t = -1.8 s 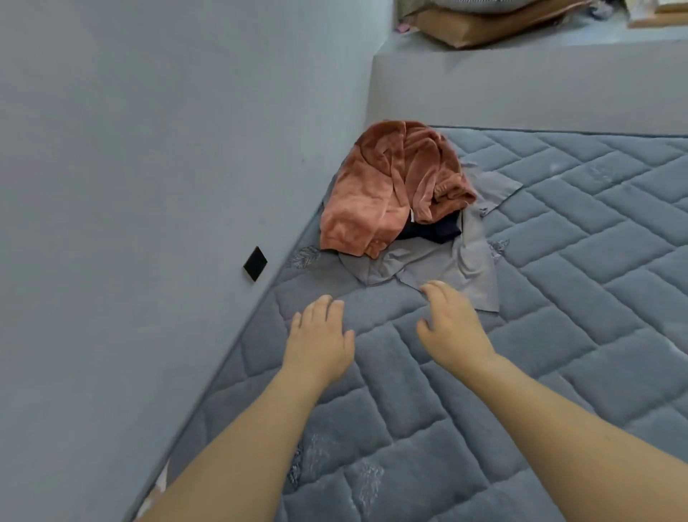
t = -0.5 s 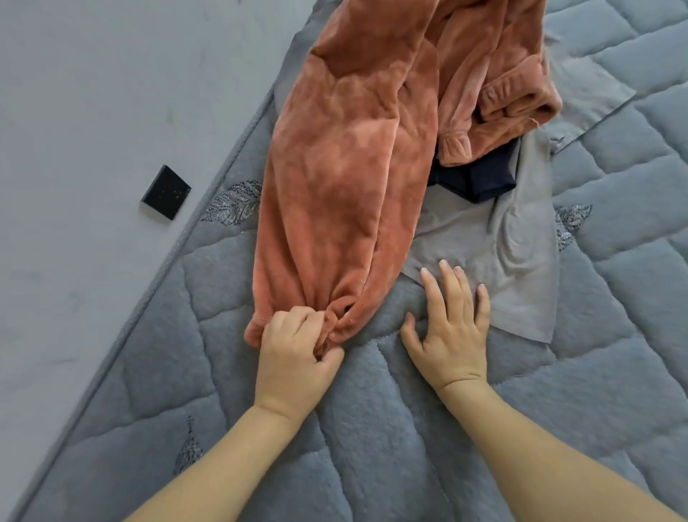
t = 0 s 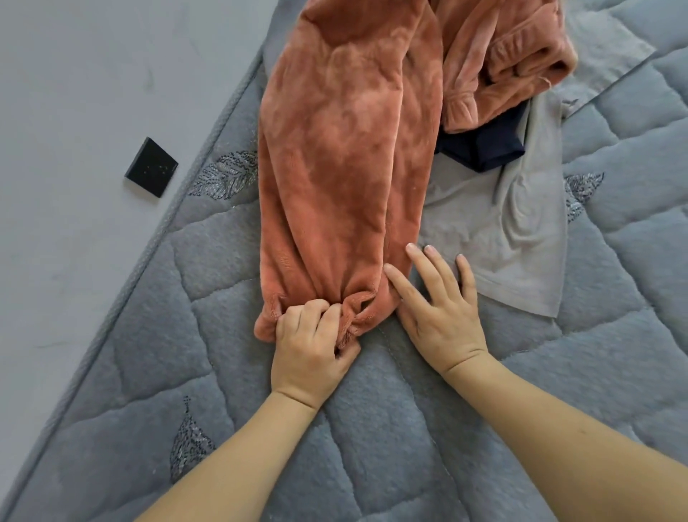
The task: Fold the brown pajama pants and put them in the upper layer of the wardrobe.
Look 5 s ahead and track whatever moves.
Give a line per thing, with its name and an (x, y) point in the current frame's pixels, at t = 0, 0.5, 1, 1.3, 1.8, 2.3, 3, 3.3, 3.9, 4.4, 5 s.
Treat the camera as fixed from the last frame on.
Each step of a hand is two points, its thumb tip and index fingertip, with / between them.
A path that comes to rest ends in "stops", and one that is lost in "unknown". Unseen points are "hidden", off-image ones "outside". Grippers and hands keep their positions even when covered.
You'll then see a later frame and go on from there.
brown fleece pajama pants: (365, 118) (343, 178) (511, 399) outside outside outside outside outside (682, 478) outside outside
left hand: (347, 329)/(334, 310) (338, 334)/(328, 315) outside outside outside outside (455, 390)/(415, 366) outside (666, 365)/(646, 299) (659, 337)/(647, 273) (673, 331)/(655, 263)
right hand: (402, 289)/(392, 261) (403, 302)/(398, 293) outside outside outside outside (567, 388)/(568, 369) outside outside outside outside

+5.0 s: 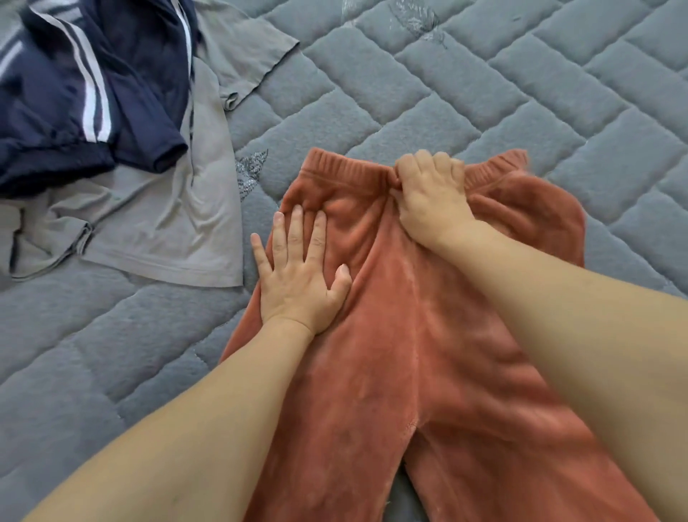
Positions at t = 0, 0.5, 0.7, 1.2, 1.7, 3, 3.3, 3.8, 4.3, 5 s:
brown fleece pajama pants: (409, 366) (404, 356) (404, 366) (422, 397) (415, 386) outside outside outside outside outside
left hand: (343, 264)/(316, 211) (333, 235)/(305, 188) (332, 236)/(304, 188) (401, 423)/(388, 354) (373, 429)/(361, 364) outside outside outside outside outside
right hand: (401, 185)/(407, 171) (427, 264)/(438, 217) (433, 309)/(443, 262) (437, 307)/(446, 260) (452, 353)/(457, 302) outside outside outside outside outside

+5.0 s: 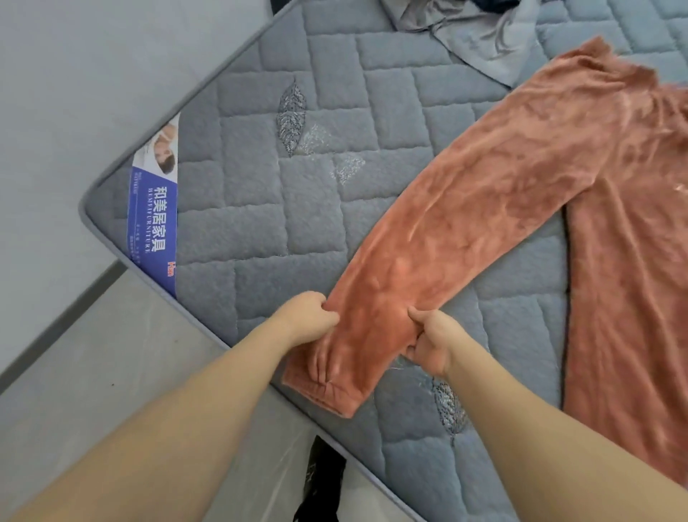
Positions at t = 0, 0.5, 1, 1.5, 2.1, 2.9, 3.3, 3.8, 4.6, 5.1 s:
brown fleece pajama pants: (554, 178) (549, 190) (649, 243) (685, 330) (673, 334) (642, 308) (626, 245) (659, 207) (662, 206) (668, 202)
left hand: (338, 316)/(328, 321) (320, 326)/(313, 336) (464, 430)/(470, 387) outside (611, 485)/(576, 460) (654, 258)/(638, 233) (666, 142)/(628, 119) outside outside outside
right hand: (406, 312)/(397, 311) (406, 284)/(420, 290) (463, 285)/(457, 297) outside outside outside outside outside stops

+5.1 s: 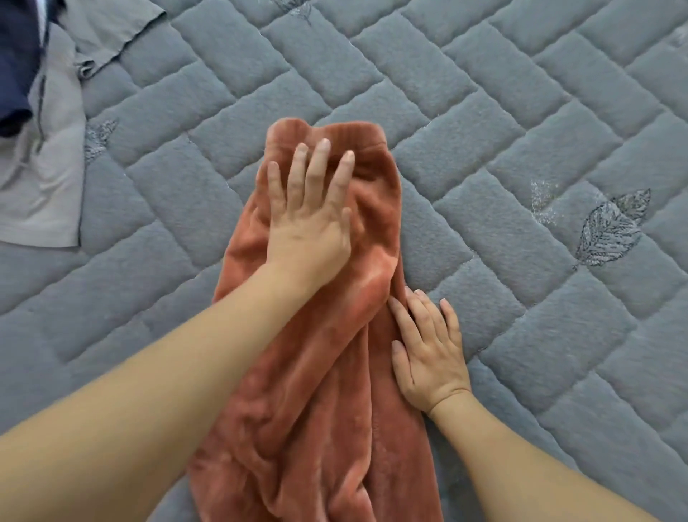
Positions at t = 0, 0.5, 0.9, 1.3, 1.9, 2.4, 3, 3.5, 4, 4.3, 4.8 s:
brown fleece pajama pants: (317, 339) (320, 374) (316, 435) (329, 470) (334, 490) (335, 503) (336, 519) outside outside outside outside
left hand: (343, 211)/(342, 156) (320, 378)/(309, 321) (312, 361)/(318, 320) (336, 373)/(340, 330) (348, 379)/(356, 343) (369, 402)/(369, 353) (255, 445)/(224, 431) outside outside outside outside
right hand: (396, 339)/(394, 297) (395, 338)/(399, 309) (356, 413)/(366, 418) (398, 487)/outside (426, 507)/outside outside outside outside outside outside outside

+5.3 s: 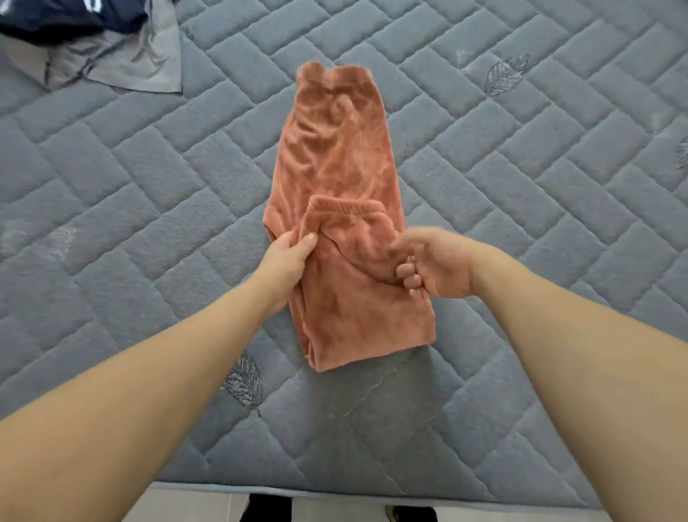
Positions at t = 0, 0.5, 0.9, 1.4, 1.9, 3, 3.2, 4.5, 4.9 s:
brown fleece pajama pants: (344, 231) (344, 177) (338, 201) (337, 189) (343, 184) (354, 281) (357, 298) (568, 297) hidden
left hand: (318, 233)/(323, 229) (309, 71)/(309, 56) (316, 111)/(311, 116) (322, 93)/(312, 116) (306, 139)/(295, 145) (307, 356)/(313, 349) (308, 321)/(324, 309) (608, 199)/(529, 229) unknown
right hand: (385, 247)/(395, 260) (369, 82)/(373, 73) (356, 127)/(378, 119) (357, 129)/(376, 120) (374, 149)/(384, 141) (411, 319)/(425, 335) (413, 283)/(436, 312) outside/(629, 270) unknown

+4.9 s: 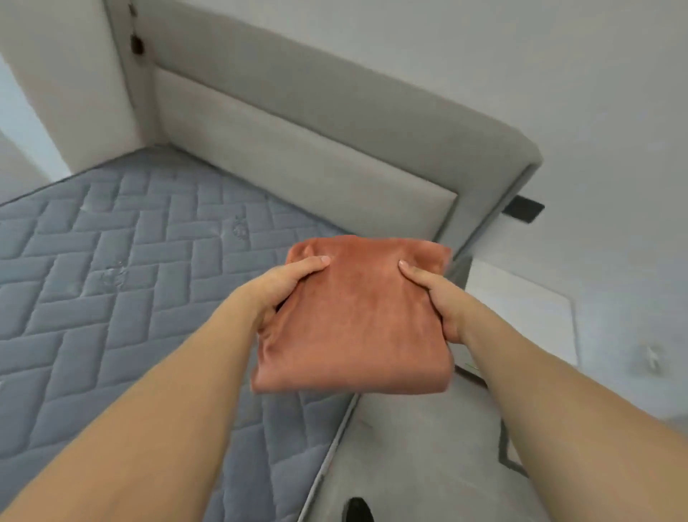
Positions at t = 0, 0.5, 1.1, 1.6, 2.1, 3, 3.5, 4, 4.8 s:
brown fleece pajama pants: (355, 317) outside hidden hidden hidden hidden hidden hidden hidden
left hand: (335, 261)/(331, 279) outside unknown
right hand: (395, 264)/(387, 282) outside unknown

